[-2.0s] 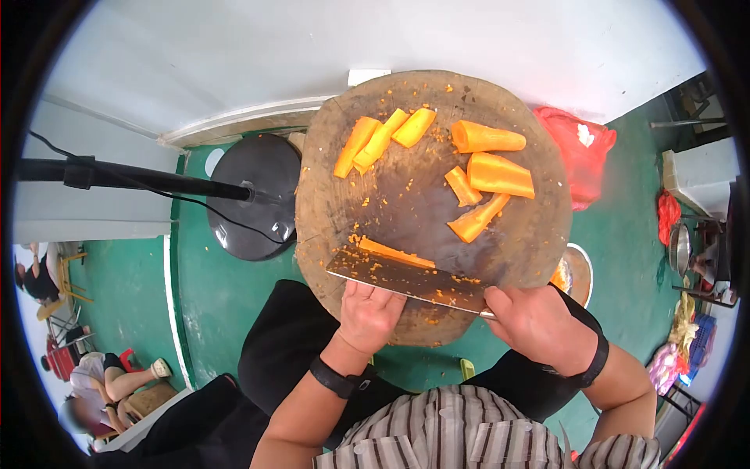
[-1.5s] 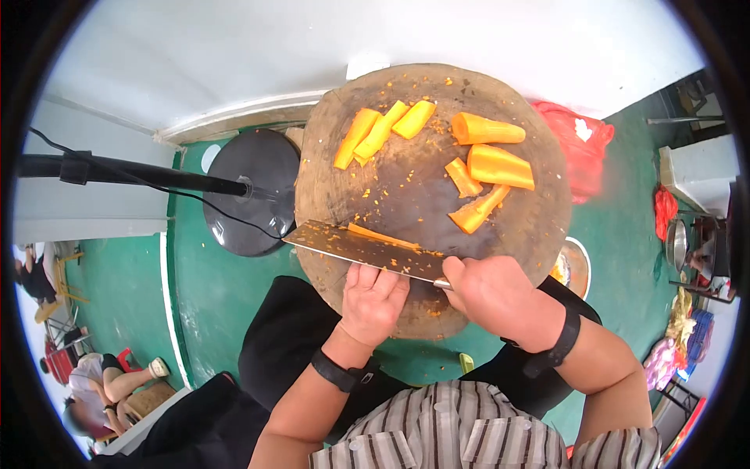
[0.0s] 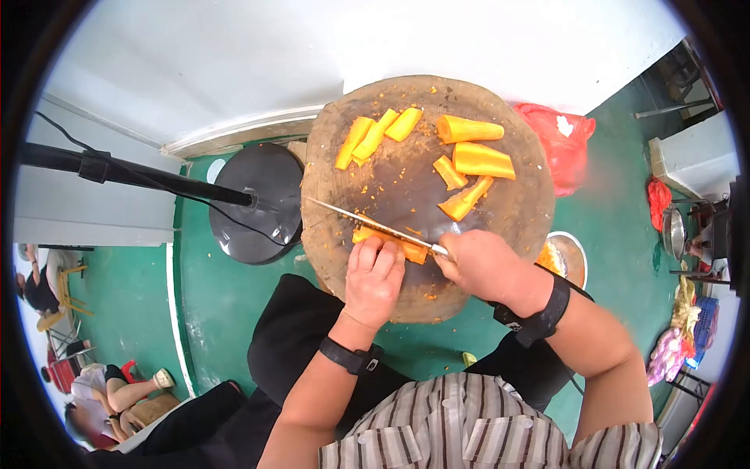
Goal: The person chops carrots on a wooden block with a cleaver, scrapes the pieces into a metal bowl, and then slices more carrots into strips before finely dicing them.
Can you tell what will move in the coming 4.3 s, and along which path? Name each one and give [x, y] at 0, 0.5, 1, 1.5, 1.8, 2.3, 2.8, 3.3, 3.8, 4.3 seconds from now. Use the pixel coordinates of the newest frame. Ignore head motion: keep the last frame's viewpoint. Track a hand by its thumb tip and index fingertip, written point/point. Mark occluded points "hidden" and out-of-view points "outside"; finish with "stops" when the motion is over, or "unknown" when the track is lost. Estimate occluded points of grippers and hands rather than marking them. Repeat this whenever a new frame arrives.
steel cleaver: [373, 224] [391, 250] [362, 220] [394, 251] [388, 253] [363, 225] [387, 249] [362, 237] [380, 233] [392, 253]
right hand: [437, 258]/[452, 255] [467, 286]/[479, 278] [433, 253]/[443, 251] [467, 288]/[481, 279] [463, 288]/[473, 277] [432, 263]/[446, 258] [461, 287]/[477, 279] [438, 270]/[450, 262] [452, 276]/[467, 269] [465, 290]/[480, 282]

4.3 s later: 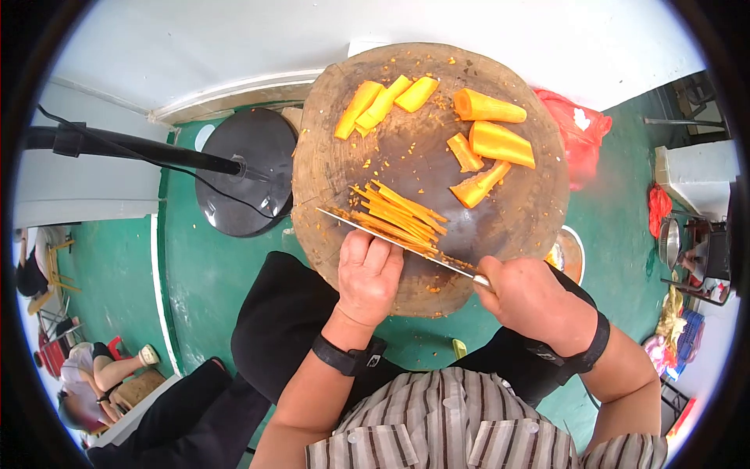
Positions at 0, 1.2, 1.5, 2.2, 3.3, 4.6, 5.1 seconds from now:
steel cleaver: [396, 240] [395, 233] [359, 212] [398, 232] [365, 204] [375, 227] [418, 222]
right hand: [476, 289]/[493, 281] [474, 287]/[488, 279] [434, 265]/[450, 259] [474, 292]/[490, 285] [434, 259]/[448, 254] [447, 281]/[464, 273] [483, 292]/[495, 287]

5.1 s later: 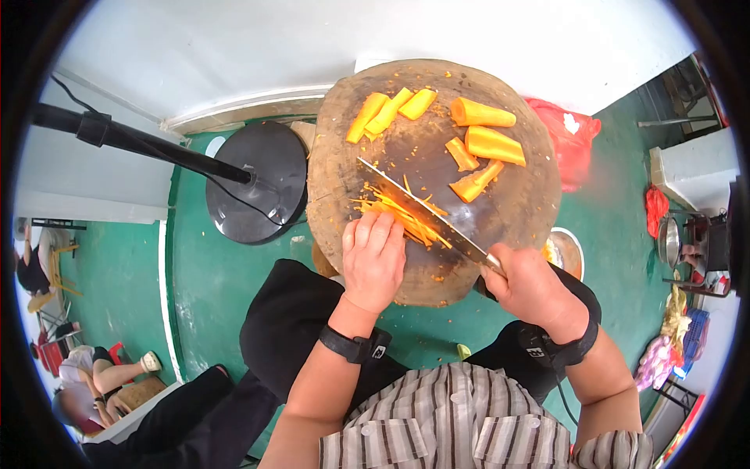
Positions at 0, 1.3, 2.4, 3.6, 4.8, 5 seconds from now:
steel cleaver: [422, 211] [403, 220] [383, 198] [364, 197] [450, 136] [486, 124]
carrot piece / bunch of carrot strips: [404, 219] [409, 212] [409, 209] [406, 209] [460, 235] [460, 235]
left hand: [398, 245]/[401, 226] [403, 248]/[401, 222] [403, 250]/[402, 221] [405, 249]/[402, 223] [398, 209]/[406, 185] [406, 212]/[396, 171]
right hand: [483, 272]/[494, 267] [470, 269]/[486, 264] [449, 250]/[463, 243] [430, 246]/[445, 243] [468, 215]/[461, 228] [492, 208]/[486, 223]

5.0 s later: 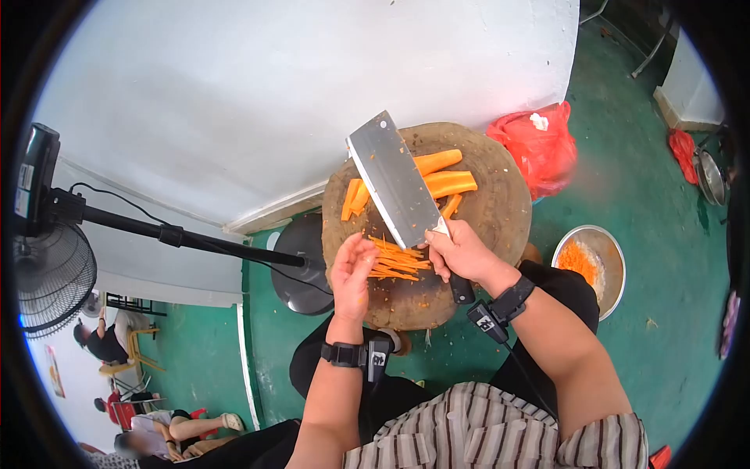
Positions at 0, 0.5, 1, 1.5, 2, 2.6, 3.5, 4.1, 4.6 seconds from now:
steel cleaver: [394, 179] [438, 145] [490, 123] [440, 178] [419, 241] [408, 232] [410, 233] [399, 236] [401, 235]
carrot piece / bunch of carrot strips: [393, 260] [395, 259] [400, 261] [394, 261] [389, 265] [383, 257] [376, 265] [387, 255] [386, 251]
long tapered carrot offcut: [450, 206] [450, 206] [435, 201] [430, 201] stops
left hand: [370, 258]/[360, 232] [404, 277]/[404, 255] [415, 213]/[417, 200] [391, 279]/[395, 249] [404, 275]/[385, 253] [405, 262]/[384, 242] [353, 289]/[347, 286] [403, 267]/[391, 245] [403, 259]/[399, 243]
right hand: [424, 236]/[425, 249] [468, 210]/[468, 224] [513, 193]/[505, 206] [481, 241]/[488, 256] [468, 289]/[480, 286] [451, 279]/[461, 275] [453, 279]/[464, 276] [446, 283]/[458, 278] [446, 278]/[458, 274]

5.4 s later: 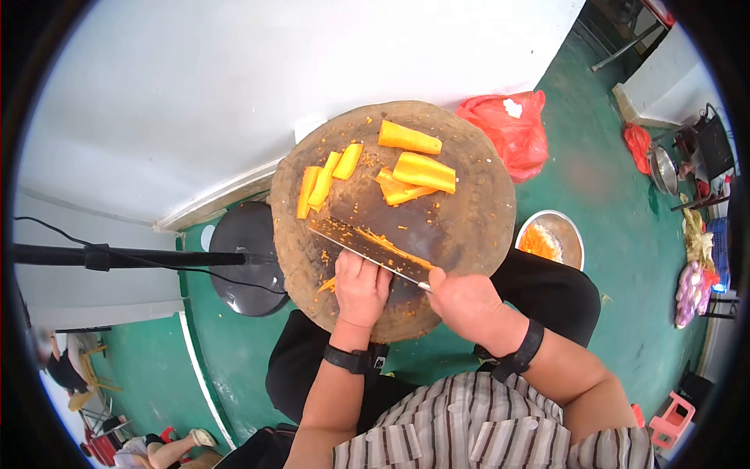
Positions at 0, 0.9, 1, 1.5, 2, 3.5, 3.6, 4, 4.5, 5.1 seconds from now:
steel cleaver: [368, 252] [375, 222] [391, 216] [410, 233] [391, 230] [363, 253] [368, 256] [365, 246] stops
carrot piece / bunch of carrot strips: [363, 263] [348, 279] [356, 273] [364, 267] [362, 262] [352, 268] [353, 270] [355, 266] stops
left hand: [385, 266]/[381, 249] [326, 263]/[335, 255] [336, 258]/[341, 248] [373, 304]/[363, 259] [381, 271]/[364, 244] [379, 264]/[379, 253] stops
right hand: [438, 294]/[444, 287] [422, 277]/[424, 293] [435, 276]/[440, 289] [457, 285]/[469, 284] [449, 276]/[463, 273] [435, 293]/[445, 290] [435, 297]/[444, 296] [432, 286]/[441, 284] stops

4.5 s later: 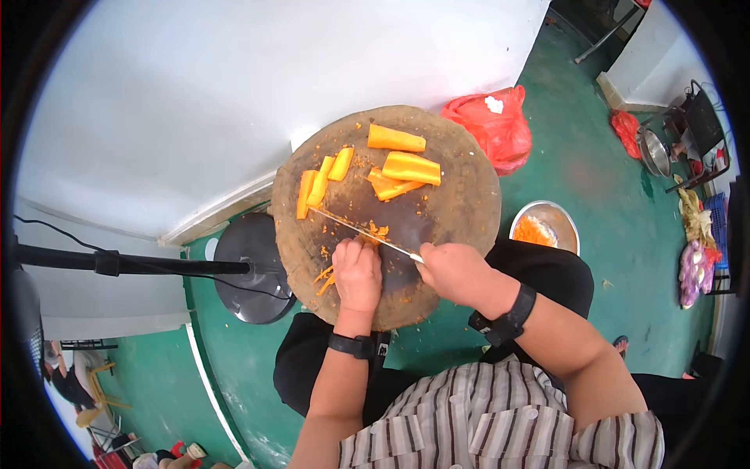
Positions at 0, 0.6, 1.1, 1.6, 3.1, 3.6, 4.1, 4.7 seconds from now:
steel cleaver: [361, 231] [362, 231] [360, 232] [354, 239] [358, 247] [357, 245] [357, 243] [358, 234]

